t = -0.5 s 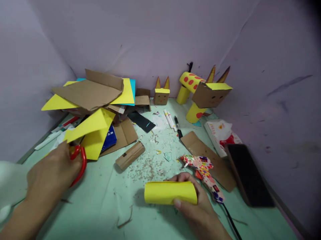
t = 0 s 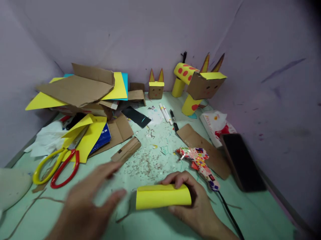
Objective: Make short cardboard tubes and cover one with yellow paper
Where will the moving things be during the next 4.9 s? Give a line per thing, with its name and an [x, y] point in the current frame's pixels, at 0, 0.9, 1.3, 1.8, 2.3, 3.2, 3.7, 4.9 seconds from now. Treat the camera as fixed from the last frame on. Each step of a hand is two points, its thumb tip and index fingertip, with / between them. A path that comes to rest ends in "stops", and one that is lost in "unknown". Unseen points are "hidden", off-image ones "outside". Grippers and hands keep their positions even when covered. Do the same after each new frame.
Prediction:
yellow paper-covered tube: [164, 197] [163, 185] [160, 195] [155, 184] [169, 168] [165, 156] [162, 159] hidden
brown cardboard tube: [127, 151] [127, 151] [127, 151] [127, 151] [127, 151] [127, 151] [127, 151] [138, 162]
right hand: [167, 211]/[177, 192] [152, 202]/[161, 161] [157, 205]/[156, 180] [140, 212]/[143, 170] [157, 164]/[167, 154] [170, 142]/[165, 143] [152, 163]/[157, 148] unknown

